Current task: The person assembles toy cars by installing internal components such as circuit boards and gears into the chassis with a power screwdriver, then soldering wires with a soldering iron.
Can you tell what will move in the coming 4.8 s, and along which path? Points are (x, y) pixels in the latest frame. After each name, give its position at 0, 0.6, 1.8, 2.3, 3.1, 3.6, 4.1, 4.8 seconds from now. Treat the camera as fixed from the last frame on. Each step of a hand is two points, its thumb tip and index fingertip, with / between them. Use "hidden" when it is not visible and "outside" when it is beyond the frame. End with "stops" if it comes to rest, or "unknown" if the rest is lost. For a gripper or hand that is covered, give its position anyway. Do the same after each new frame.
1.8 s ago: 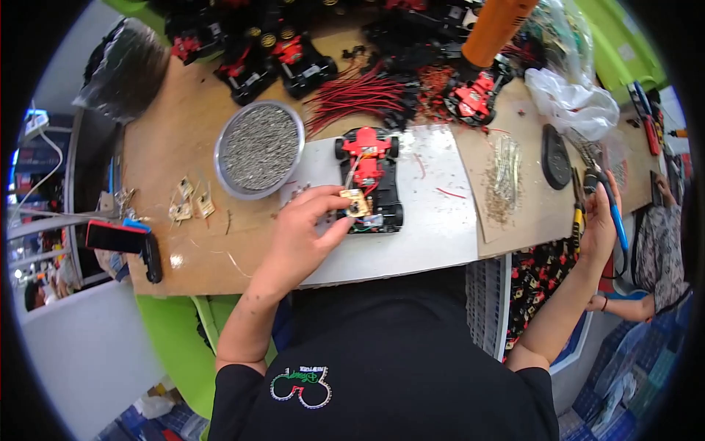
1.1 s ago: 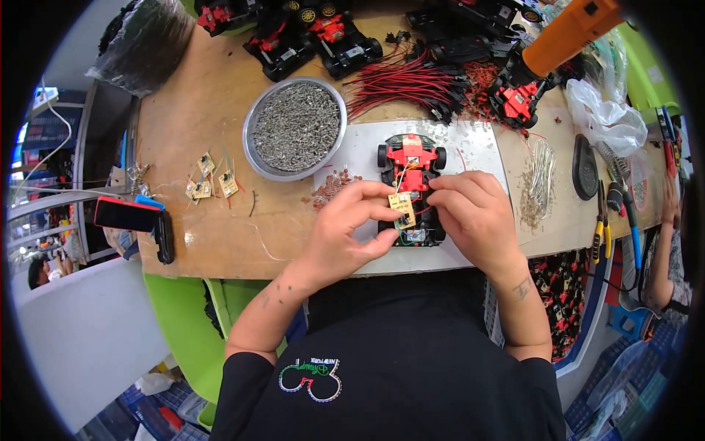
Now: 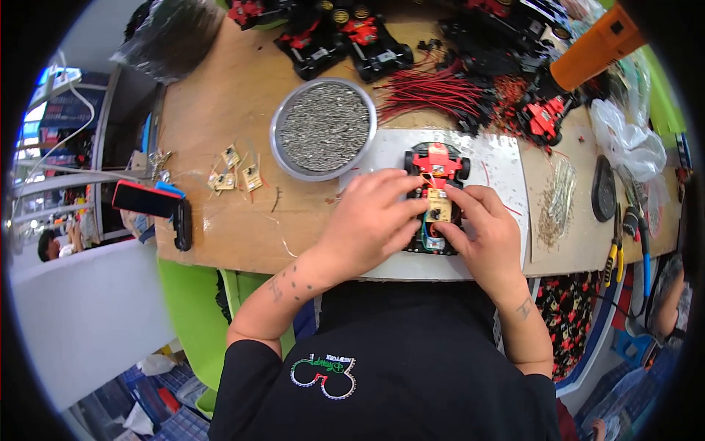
orange power screwdriver: (593, 50) (593, 50) (593, 50) (617, 201) (608, 234) (591, 229) (599, 188) (587, 179)
left hand: (413, 224)/(424, 204) (343, 139)/(342, 134) (436, 213)/(443, 204) (449, 211)/(443, 209) (446, 215)/(448, 205) (441, 210)/(446, 200) (435, 212)/(429, 203) (432, 203)/(417, 198)
right hand: (440, 227)/(449, 190) (440, 227)/(452, 190) (586, 61)/(618, 50) (604, 202)/(570, 137) (548, 231)/(553, 152) (498, 225)/(506, 179) (522, 178)/(535, 122) (532, 176)/(509, 122)

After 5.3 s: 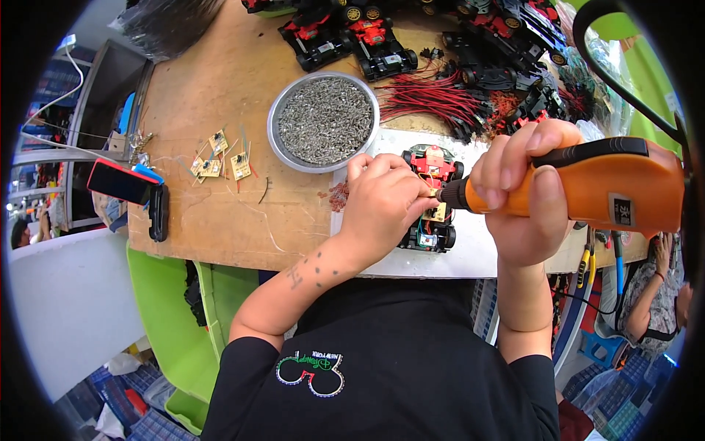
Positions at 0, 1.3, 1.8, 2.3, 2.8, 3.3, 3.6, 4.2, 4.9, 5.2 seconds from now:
red and black toy car chassis: (431, 196) (427, 191) (141, 294) hidden hidden hidden hidden hidden hidden hidden
red and black toy car chassis: (380, 45) (380, 45) (380, 45) (377, 43) (393, 43) (428, 216) (424, 226) (405, 226) (413, 192) (414, 191)
orange power screwdriver: (582, 185) (582, 179) (608, 192) (614, 170) (625, 143) (608, 45) stops
thin red wire: hidden hidden hidden hidden hidden hidden hidden (463, 151) (425, 202) (413, 198)
left hand: (433, 207)/(419, 198) (430, 224)/(420, 190) (139, 268)/(112, 272) (379, 70)/(375, 54) (395, 58)/(394, 32) (408, 275)/(421, 256) (436, 253)/(425, 215) (410, 226)/(393, 191) (387, 186)/(394, 165) (389, 191)/(395, 163)
right hand: (547, 181)/(531, 138) (550, 147)/(535, 113) (580, 150)/(580, 129) (558, 154)/(579, 121) (572, 152)/(600, 132) (457, 126)/(464, 117) (456, 125)/(457, 114) (462, 171)/(462, 164) (446, 216)/(452, 206) (428, 217)/(435, 221)

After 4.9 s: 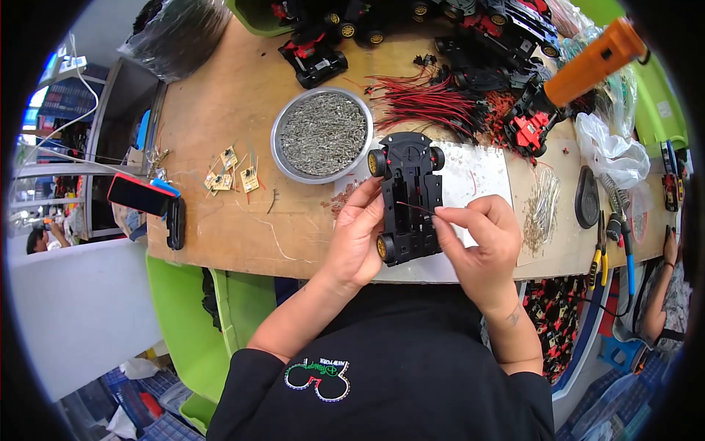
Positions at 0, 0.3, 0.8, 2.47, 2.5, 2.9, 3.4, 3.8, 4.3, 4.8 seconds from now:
red and black toy car chassis: (409, 198) (409, 197) (408, 197) (433, 222) stops
thin red wire: (419, 207) (407, 204) hidden (441, 201) (441, 201) (447, 195) hidden hidden hidden hidden
short red wire piece: hidden hidden hidden hidden hidden hidden hidden (549, 158) (474, 224) (444, 238)
left hand: (384, 193)/(392, 173) (385, 198)/(392, 171) (384, 202)/(391, 173) (434, 214)/(433, 201) (435, 214)/(433, 200) (440, 206)/(440, 196) (436, 192)/(426, 193) (430, 214)/(426, 184) (429, 233)/(436, 192) (435, 213)/(438, 182)
right hand: (441, 220)/(445, 209) (424, 222)/(428, 226) (409, 220)/(419, 223) (452, 214)/(447, 201) (452, 213)/(447, 200) (453, 197)/(456, 190) (547, 170)/(551, 165) (552, 159)/(559, 158) (479, 227)/(483, 212) (448, 246)/(450, 236)

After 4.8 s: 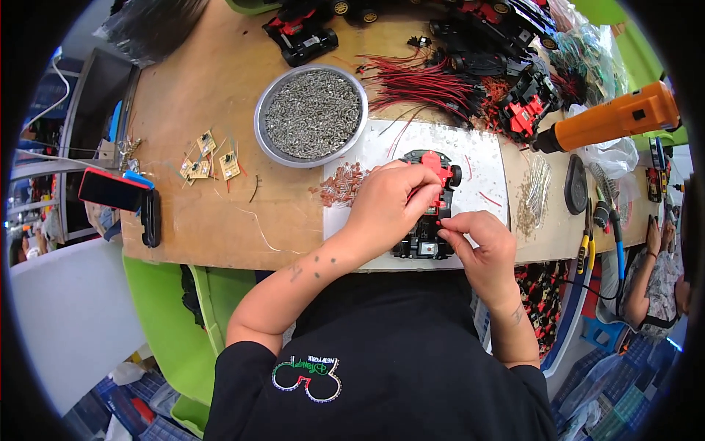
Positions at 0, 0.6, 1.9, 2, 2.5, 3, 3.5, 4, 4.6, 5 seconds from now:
orange power screwdriver: (611, 119) (611, 119) (611, 119) (603, 96) (563, 148) (570, 242) (575, 262) (556, 235) (563, 253) (564, 264)
left hand: (429, 198)/(432, 166) (417, 242)/(422, 234) (325, 131)/(320, 127) (318, 127)/(315, 125) (360, 164)/(358, 158) (419, 229)/(414, 224) (421, 245)/(419, 237) (426, 254)/(423, 246) (427, 245)/(416, 236) (424, 245)/(422, 235)
right hand: (444, 232)/(447, 221) (437, 243)/(439, 234) (616, 115)/(642, 106) (598, 81)/(609, 66) (551, 150)/(521, 85) (572, 268)/(531, 181) (574, 316)/(550, 212) (541, 253)/(523, 186) (561, 299)/(531, 210) (563, 319)/(534, 222)

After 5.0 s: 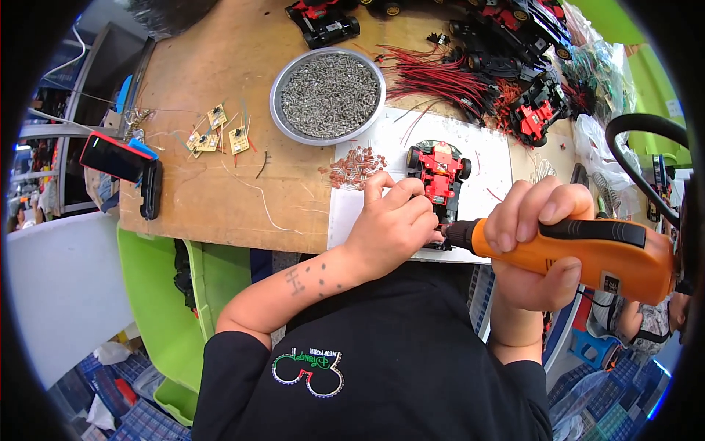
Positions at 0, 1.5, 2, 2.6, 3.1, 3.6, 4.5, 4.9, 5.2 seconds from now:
orange power screwdriver: (575, 251) (578, 258) (570, 251) (572, 222) (615, 139) stops
blue-handled soldering iron: (623, 248) (623, 248) (623, 248) (623, 248) (623, 248) (621, 254) (557, 280) (531, 263) (514, 254)
left hand: (429, 236)/(428, 224) (435, 246)/(433, 227) (433, 244)/(431, 221) (440, 238)/(435, 197) (427, 153)/(430, 147) (431, 196)/(428, 192) (420, 212)/(418, 206) stops
right hand: (580, 296)/(547, 208) (584, 305)/(556, 213) (566, 279)/(541, 205) (568, 235)/(542, 172) (582, 230)/(582, 205) (613, 249)/(617, 239) (535, 279)/(544, 272) (501, 275)/(512, 258) (482, 263)/(490, 247)

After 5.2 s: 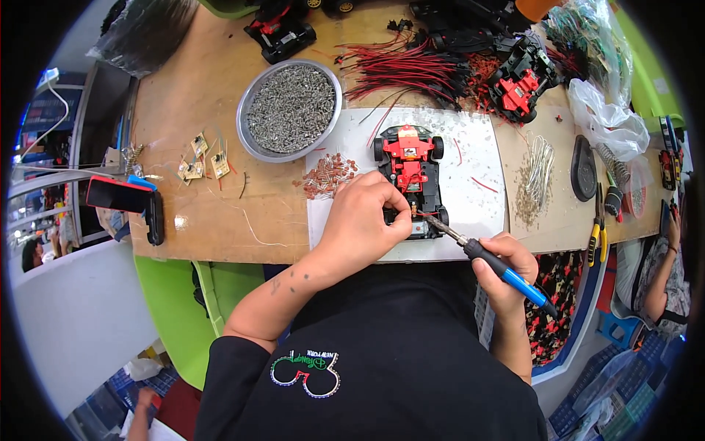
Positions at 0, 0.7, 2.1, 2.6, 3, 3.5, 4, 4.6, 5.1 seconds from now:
small tan and green circuit board: (220, 164) (220, 164) (220, 164) (220, 164) (220, 164) (220, 164) (241, 149) (415, 192) (468, 187)
blue-handled soldering iron: (485, 257) (492, 248) (482, 252) (490, 251) (504, 245) (519, 229) (486, 194) (458, 175) (501, 166)
left hand: (401, 216)/(397, 210) (402, 216)/(398, 210) (405, 215)/(401, 209) (406, 215)/(402, 211) (406, 212)/(400, 207) (339, 184)/(334, 175) (233, 161)/(226, 153) (395, 190)/(405, 159) (398, 217)/(406, 203)
right hand: (474, 260)/(481, 241) (483, 256)/(492, 234) (473, 257)/(479, 240) (485, 258)/(490, 239) (499, 253)/(506, 231) (523, 240)/(525, 211) (475, 240)/(490, 186) (424, 198)/(442, 163) (466, 195)/(488, 156)

